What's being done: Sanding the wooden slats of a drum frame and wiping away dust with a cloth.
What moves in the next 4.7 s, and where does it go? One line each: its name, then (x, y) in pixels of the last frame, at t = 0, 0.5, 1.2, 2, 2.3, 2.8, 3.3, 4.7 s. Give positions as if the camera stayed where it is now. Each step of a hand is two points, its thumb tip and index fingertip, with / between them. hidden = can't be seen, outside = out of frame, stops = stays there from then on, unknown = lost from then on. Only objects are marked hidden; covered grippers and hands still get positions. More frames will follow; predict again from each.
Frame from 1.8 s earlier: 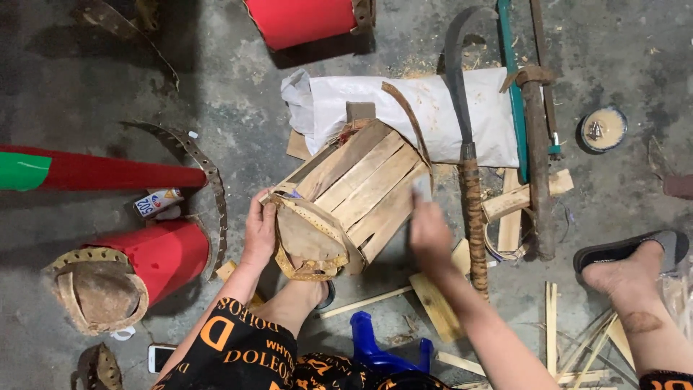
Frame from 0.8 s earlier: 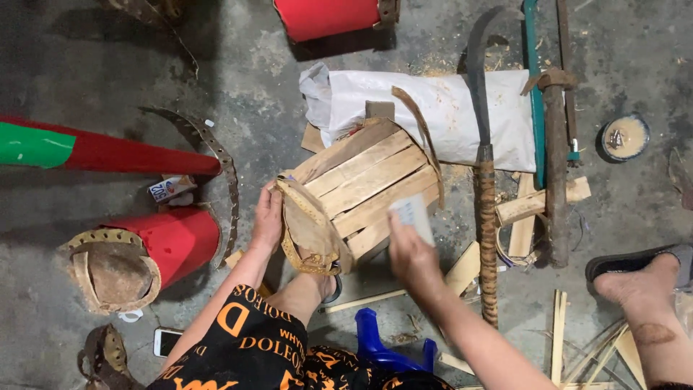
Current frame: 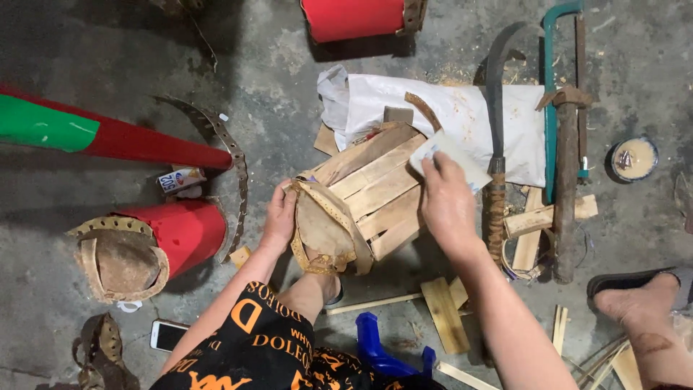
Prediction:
sandpaper sheet with white backing: (448, 163) (397, 168) (416, 147) (434, 203) (433, 206) (424, 205) (428, 193) (411, 192)
right hand: (431, 180)/(425, 161) (387, 185)/(377, 170) (399, 161)/(392, 146) (426, 221)/(419, 205) (424, 225)/(416, 206) (411, 226)/(408, 208) (413, 212)/(398, 188) (416, 224)/(424, 222)

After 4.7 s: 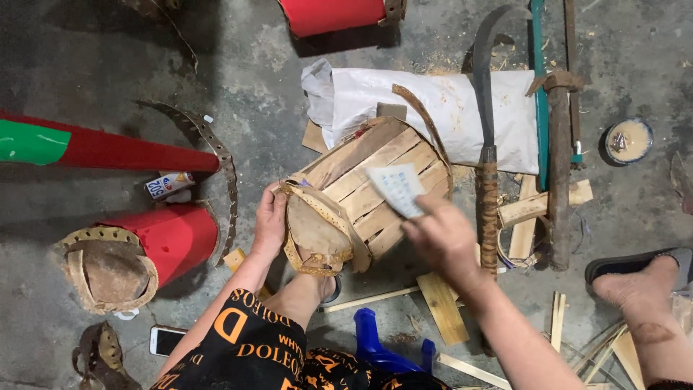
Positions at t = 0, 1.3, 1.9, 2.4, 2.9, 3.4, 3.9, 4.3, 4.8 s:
sandpaper sheet with white backing: (398, 190) (409, 193) (398, 185) (406, 134) (389, 156) (400, 197) (439, 198) (490, 177) (455, 187)
right hand: (405, 222)/(413, 220) (409, 213)/(382, 188) (388, 203)/(366, 181) (398, 146)/(375, 128) (381, 177)/(360, 162) (401, 222)/(380, 203) (423, 218)/(415, 196) (513, 178)/(503, 170) (476, 192)/(469, 180)

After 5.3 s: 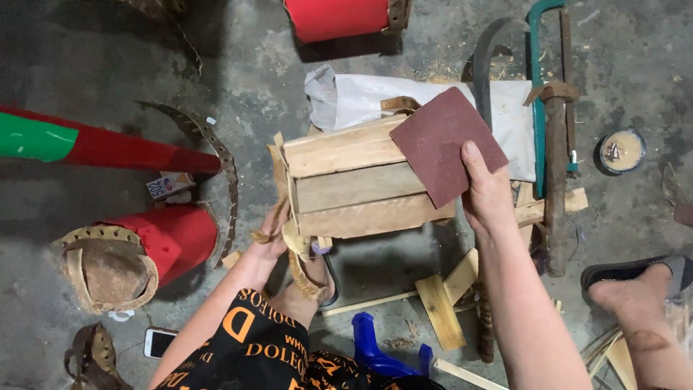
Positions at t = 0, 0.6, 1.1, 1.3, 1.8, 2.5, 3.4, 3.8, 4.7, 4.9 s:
unpainted wooden slat drum frame: (366, 179) (370, 166) (379, 165) (379, 164) (371, 164) (372, 168) stops
sandpaper sheet with white backing: (448, 146) (445, 111) (451, 104) (447, 103) (448, 89) (416, 195) (464, 180) (433, 209) (446, 170) (461, 164)
left hand: (279, 196)/(295, 186) (268, 187)/(289, 182) (324, 243)/(299, 157) (355, 252)/(328, 182) (370, 219)/(379, 201) (372, 221)/(379, 202) (377, 224)/(372, 211) (375, 222)/(370, 209) (378, 230)/(375, 215) (379, 230)/(377, 215)
right hand: (466, 145)/(466, 136) (453, 102)/(458, 123) (459, 91)/(466, 118) (454, 91)/(460, 117) (458, 82)/(457, 99) (407, 211)/(381, 193) (461, 208)/(435, 177) (428, 226)/(397, 206) (440, 195)/(414, 164) (459, 182)/(428, 156)

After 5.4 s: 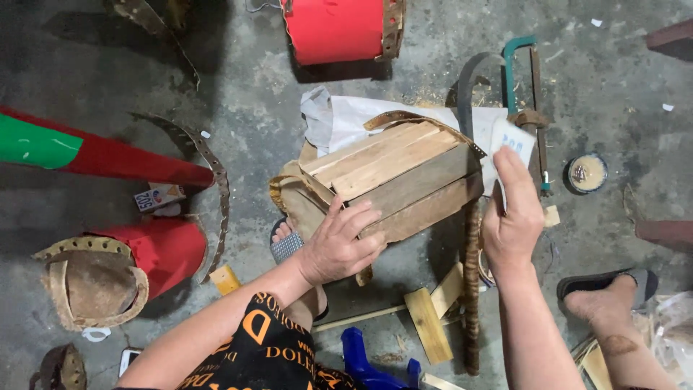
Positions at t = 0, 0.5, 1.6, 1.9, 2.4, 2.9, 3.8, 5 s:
sandpaper sheet with white backing: (509, 155) (455, 160) (462, 169) (460, 166) (429, 204) (461, 182) (486, 183) (404, 228)
left hand: (385, 245)/(387, 233) (386, 246)/(385, 233) (386, 241)/(386, 232) (386, 230)/(388, 213) (382, 227)/(379, 208) (380, 226)/(377, 208) (371, 222)/(363, 204) (366, 230)/(360, 213)
right hand: (501, 183)/(493, 155) (449, 181)/(427, 152) (457, 191)/(449, 165) (450, 188)/(445, 160) (414, 231)/(391, 210) (442, 199)/(425, 178) (472, 205)/(456, 171) (401, 262)/(370, 245)

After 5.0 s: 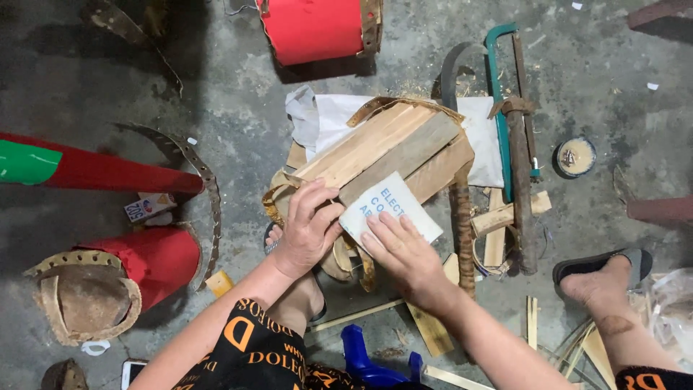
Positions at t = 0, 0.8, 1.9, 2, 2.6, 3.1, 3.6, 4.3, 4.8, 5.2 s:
unpainted wooden slat drum frame: (371, 179) (370, 184) (371, 188) (370, 186) (369, 185) (369, 188) (359, 188) (363, 200) (374, 193) (372, 194)
sandpaper sheet with white backing: (390, 217) (437, 164) (401, 185) (392, 188) (373, 191) (408, 151) (421, 139) (424, 151) (401, 194) (419, 172)
left hand: (351, 222)/(344, 205) (358, 235)/(355, 223) (350, 238)/(360, 234) (347, 236)/(359, 235) (349, 240)/(360, 238) (347, 239)/(358, 239) (353, 245)/(359, 241) (341, 234)/(333, 191) (337, 235)/(335, 213) (338, 234)/(335, 214)
right hand: (390, 251)/(357, 236) (435, 191)/(422, 170) (400, 214)/(381, 198) (399, 221)/(375, 203) (374, 220)/(353, 198) (405, 178)/(393, 151) (436, 148)/(431, 136) (435, 156)/(435, 142) (401, 225)/(373, 207) (404, 203)/(382, 182)

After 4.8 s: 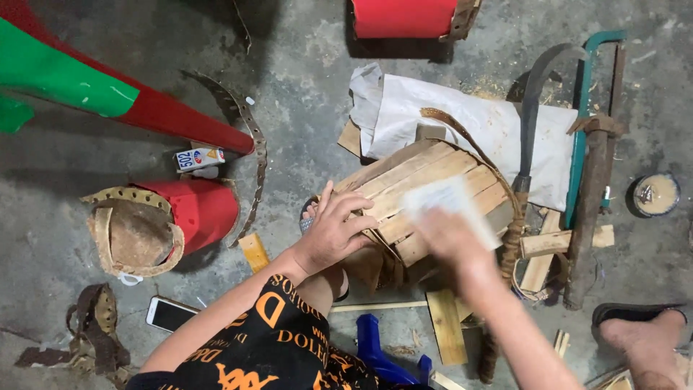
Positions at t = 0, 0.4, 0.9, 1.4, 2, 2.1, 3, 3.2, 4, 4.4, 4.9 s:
unpainted wooden slat drum frame: (422, 208) (419, 208) (419, 210) (410, 207) (414, 210) (409, 207) (409, 207) (409, 207) (409, 207) (409, 207) (384, 208)
sandpaper sheet with white backing: (449, 213) (474, 194) (424, 192) (471, 174) (426, 202) (427, 199) (429, 202) (430, 199) (434, 194) (440, 185) (457, 192)
left hand: (376, 243)/(377, 221) (376, 243)/(377, 221) (374, 237)/(382, 218) (369, 221)/(380, 202) (325, 228)/(319, 200) (303, 229)/(290, 203) (245, 314)/(223, 296) (245, 314)/(220, 303) (275, 247)/(287, 240) (389, 238)/(401, 214) (374, 240)/(386, 219)
right hand: (442, 245)/(417, 221) (451, 223)/(431, 197) (422, 208)/(403, 191) (464, 208)/(443, 177) (424, 230)/(415, 202) (424, 227)/(415, 201) (428, 236)/(416, 207) (431, 237)/(418, 206) (432, 228)/(423, 204) (439, 218)/(431, 195) (460, 215)/(456, 182)

